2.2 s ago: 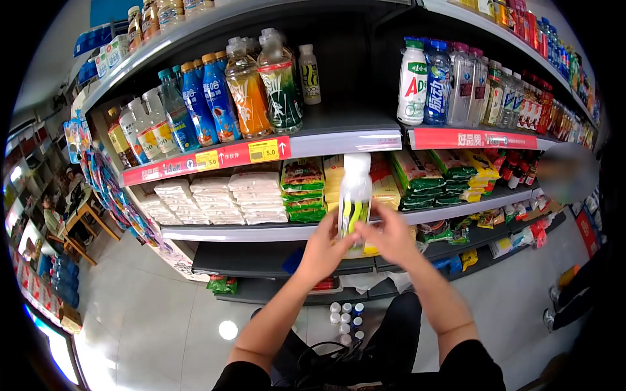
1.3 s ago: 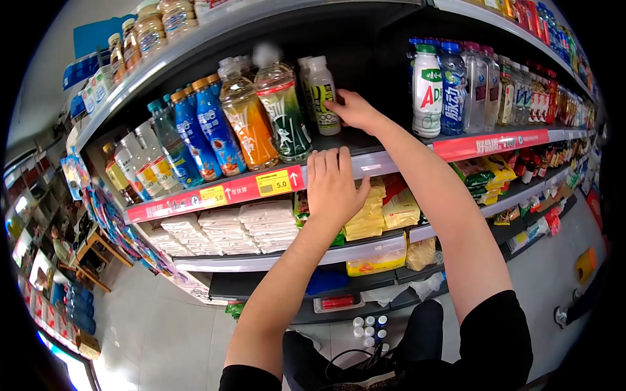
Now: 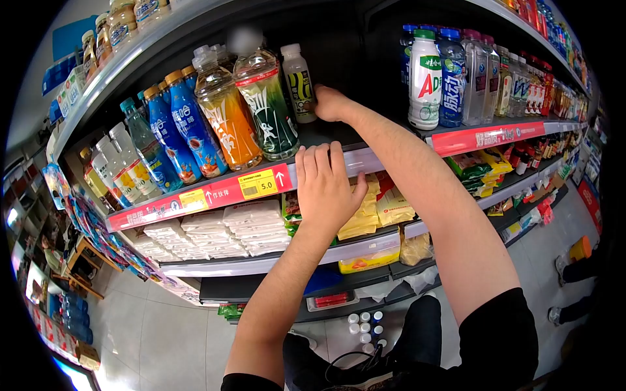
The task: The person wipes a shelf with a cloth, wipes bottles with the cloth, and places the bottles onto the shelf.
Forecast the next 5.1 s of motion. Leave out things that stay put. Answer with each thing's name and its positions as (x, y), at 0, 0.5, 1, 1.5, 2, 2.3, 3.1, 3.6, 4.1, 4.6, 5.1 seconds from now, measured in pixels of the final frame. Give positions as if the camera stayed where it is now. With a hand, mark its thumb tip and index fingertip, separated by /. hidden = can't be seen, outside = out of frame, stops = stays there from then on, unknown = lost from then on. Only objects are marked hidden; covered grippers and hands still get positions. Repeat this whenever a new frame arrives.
white bottle with yellow-green label: (354, 329) (354, 329) (354, 329) (354, 329) (354, 329) (354, 329) (353, 325) (352, 329) (347, 332) (343, 326) (305, 313)
blue cloth: (324, 279) (324, 279) (324, 279) (324, 279) (324, 279) (324, 279) (324, 279) (324, 279) (324, 279) (324, 279) (310, 279)
left hand: (358, 175)/(336, 143) (359, 175)/(335, 143) (359, 173)/(335, 143) (359, 174)/(334, 139) (344, 335)/(340, 334) (354, 341)/(350, 342) (353, 331)/(348, 326) (351, 332)/(351, 329) (345, 336)/(346, 329) (351, 340)/(345, 322) (319, 322)/(315, 315)
right hand: (304, 107)/(313, 97) (302, 108)/(313, 97) (302, 108)/(313, 99) (408, 221)/(396, 220) (403, 335)/(405, 333) (382, 342)/(384, 340) (354, 333)/(354, 323) (352, 335)/(353, 325) (346, 336)/(351, 326) (341, 318)/(345, 318) (314, 296)/(310, 277)

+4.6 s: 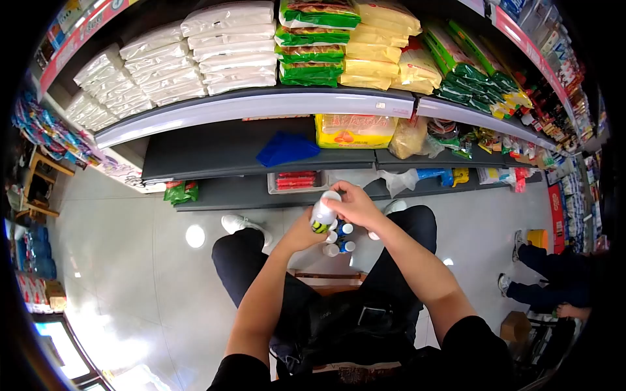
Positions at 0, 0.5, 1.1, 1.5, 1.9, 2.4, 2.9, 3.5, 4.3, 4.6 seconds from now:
white bottle with yellow-green label: (324, 214) (264, 186) (295, 190) (330, 223) (423, 275) (447, 309) (445, 334) (453, 363) outside (450, 354)
blue cloth: (288, 150) (280, 149) (314, 161) (440, 223) (492, 239) (521, 266) (494, 325) (488, 322) (499, 338) (496, 313)
left hand: (330, 236)/(322, 209) (289, 205)/(283, 195) (301, 212)/(298, 192) (327, 243)/(326, 216) (408, 293)/(406, 263) (425, 316)/(427, 275) (430, 329)/(421, 290) (428, 364)/(427, 324) outside/(441, 359) (429, 354)/(411, 331)
right hand: (326, 200)/(329, 201) (281, 171)/(280, 146) (324, 154)/(325, 152) (464, 218)/(446, 203) (511, 242)/(502, 223) (527, 297)/(524, 258) (494, 337)/(514, 314) (509, 323)/(513, 302) (531, 334)/(528, 312) (522, 314)/(513, 297)

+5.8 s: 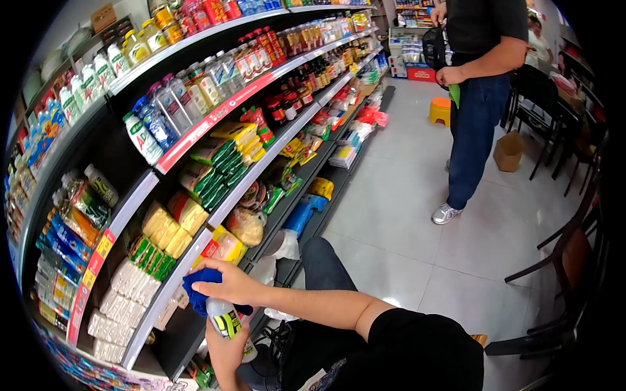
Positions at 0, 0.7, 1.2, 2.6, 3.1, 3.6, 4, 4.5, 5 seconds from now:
white bottle with yellow-green label: (226, 320) (230, 326) (234, 329) (234, 329) (229, 321) (229, 324) (237, 336) (237, 333) (223, 307)
blue cloth: (201, 289) (202, 292) (204, 291) (208, 288) (207, 282) (205, 282) (221, 294) (224, 287) (204, 278)
left hand: (243, 327)/(226, 315) (244, 328)/(230, 316) (242, 337)/(241, 319) (239, 340)/(245, 318) (244, 329)/(239, 312) (242, 333)/(242, 314) (236, 350)/(259, 329) (240, 344)/(257, 326) (243, 319)/(223, 311)
right hand: (196, 289)/(190, 278) (197, 288)/(197, 278) (200, 285)/(194, 279) (210, 272)/(198, 270) (209, 265)/(203, 264) (210, 269)/(202, 267) (228, 296)/(210, 284) (226, 287)/(213, 275) (212, 279)/(207, 268)

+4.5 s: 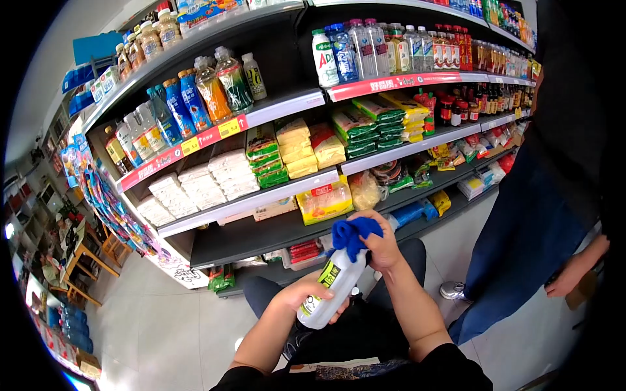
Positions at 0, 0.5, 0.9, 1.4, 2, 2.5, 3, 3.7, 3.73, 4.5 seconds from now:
white bottle with yellow-green label: (333, 282) (329, 251) (307, 228) (301, 222) (304, 222) (284, 215) (279, 210) (294, 213) (296, 214) (304, 221)
blue cloth: (354, 235) (339, 215) (319, 232) (315, 235) (319, 228) (308, 252) (304, 239) (321, 241) (322, 240) (321, 207)
left hand: (332, 295)/(351, 286) (341, 272)/(324, 253) (306, 240)/(310, 225) (292, 222)/(306, 214) (299, 224)/(305, 212) (272, 213)/(286, 204) (265, 211)/(285, 204) (275, 215)/(284, 200) (279, 216)/(286, 200) (310, 227)/(290, 205)
right hand: (357, 236)/(351, 218) (350, 222)/(344, 208) (318, 250)/(331, 216) (315, 251)/(323, 217) (318, 242)/(325, 207) (307, 265)/(312, 230) (303, 257)/(309, 218) (318, 242)/(315, 222) (319, 240)/(315, 221) (318, 217)/(320, 198)

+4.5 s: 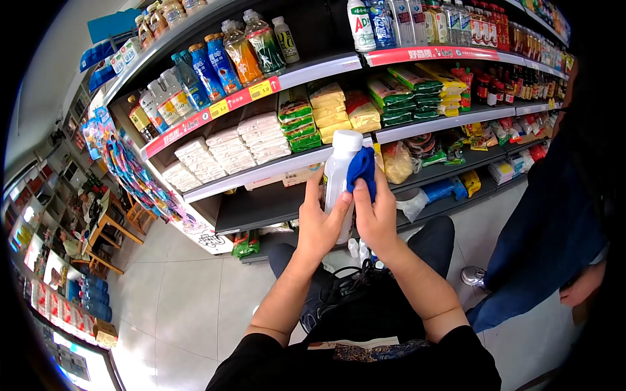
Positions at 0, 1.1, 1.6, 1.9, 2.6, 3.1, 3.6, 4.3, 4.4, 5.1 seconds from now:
blue cloth: (361, 171) (345, 182) (344, 192) (347, 185) (345, 180) (344, 194) (345, 214) (342, 208) (343, 187) (342, 187)
left hand: (346, 192)/(326, 168) (348, 204)/(343, 182) (347, 218)/(344, 193) (346, 206)/(343, 189) (328, 197)/(336, 186) (325, 192)/(336, 178) (325, 193)/(335, 177) (307, 190)/(338, 183) (311, 190)/(339, 182) (321, 197)/(345, 189)
right hand: (358, 182)/(360, 161) (348, 195)/(357, 162) (333, 210)/(329, 186) (351, 201)/(350, 173) (350, 197)/(351, 166) (347, 211)/(348, 183) (339, 237)/(333, 215) (338, 228)/(330, 210) (346, 207)/(340, 187) (349, 199)/(346, 176)

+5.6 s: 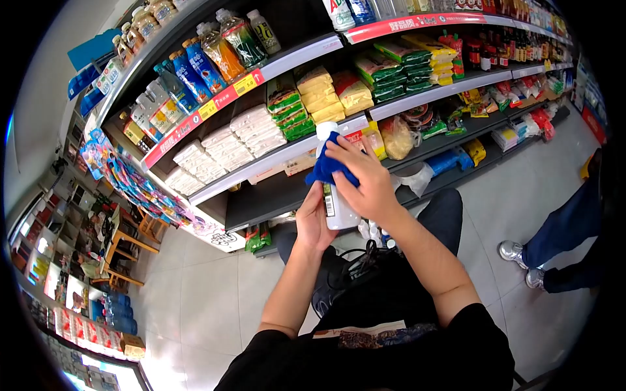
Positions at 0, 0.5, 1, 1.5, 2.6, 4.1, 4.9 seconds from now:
white bottle with yellow-green label: (335, 178) (321, 182) (313, 188) (312, 168) (332, 175) (317, 175) (324, 181)
blue cloth: (330, 166) (334, 205) (326, 197) (356, 169) (333, 163) (322, 164) (339, 198)
left hand: (315, 182)/(332, 169) (303, 166)/(331, 161) (299, 166)/(325, 160) (296, 164)/(315, 155) (314, 180)/(328, 167) (307, 172)/(322, 163) (308, 195)/(310, 162)
right hand: (341, 174)/(332, 154) (332, 232)/(322, 216) (330, 218)/(323, 196) (357, 179)/(357, 156) (340, 171)/(337, 147) (327, 172)/(319, 148) (342, 213)/(373, 189)

